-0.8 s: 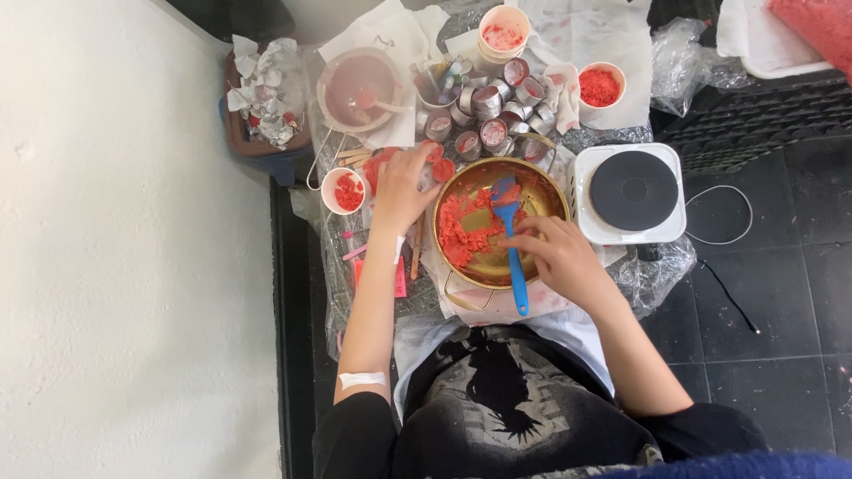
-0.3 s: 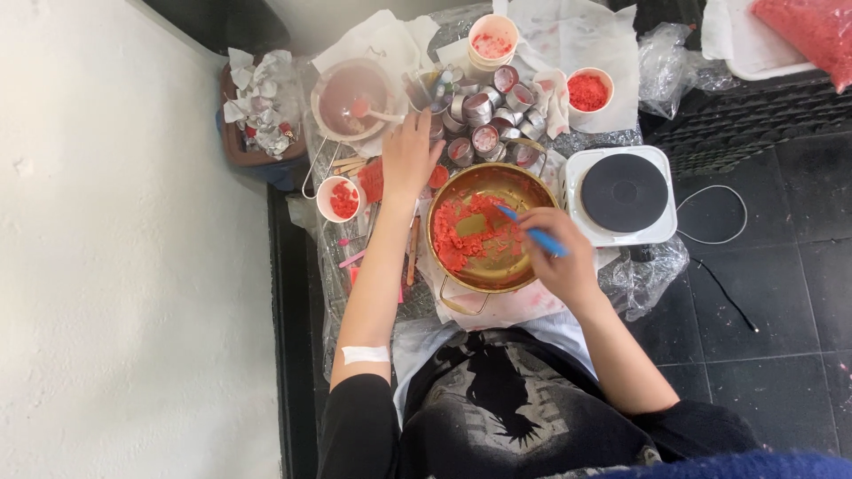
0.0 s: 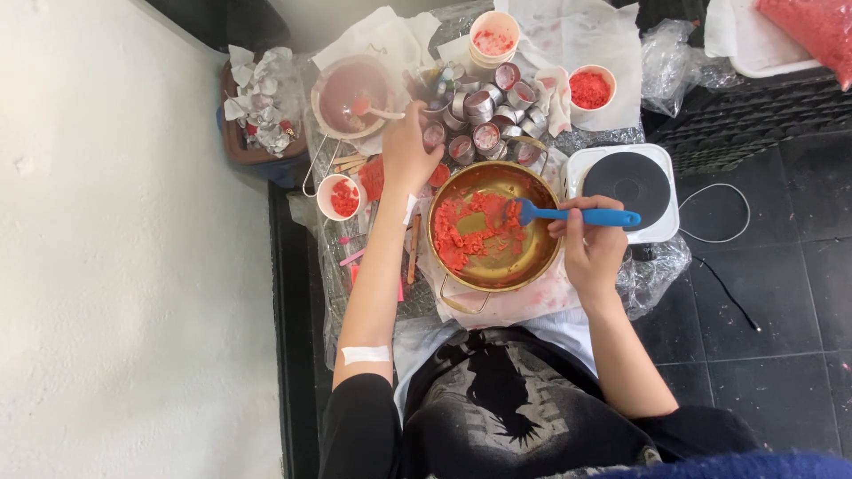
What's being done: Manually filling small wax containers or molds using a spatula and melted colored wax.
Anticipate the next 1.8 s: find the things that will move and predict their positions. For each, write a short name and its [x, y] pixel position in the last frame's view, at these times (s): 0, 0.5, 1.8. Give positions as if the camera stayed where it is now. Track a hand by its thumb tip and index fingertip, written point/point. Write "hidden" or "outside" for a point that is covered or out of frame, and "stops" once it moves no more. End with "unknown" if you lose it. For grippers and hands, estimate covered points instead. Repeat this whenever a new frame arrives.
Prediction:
blue silicone spatula: [572, 214] [577, 215] [593, 216]
left hand: [440, 145]/[424, 107] [443, 129]/[423, 111] [459, 157]/[456, 154]
right hand: [574, 211]/[580, 202] [583, 210]/[588, 204] [601, 210]/[616, 202]

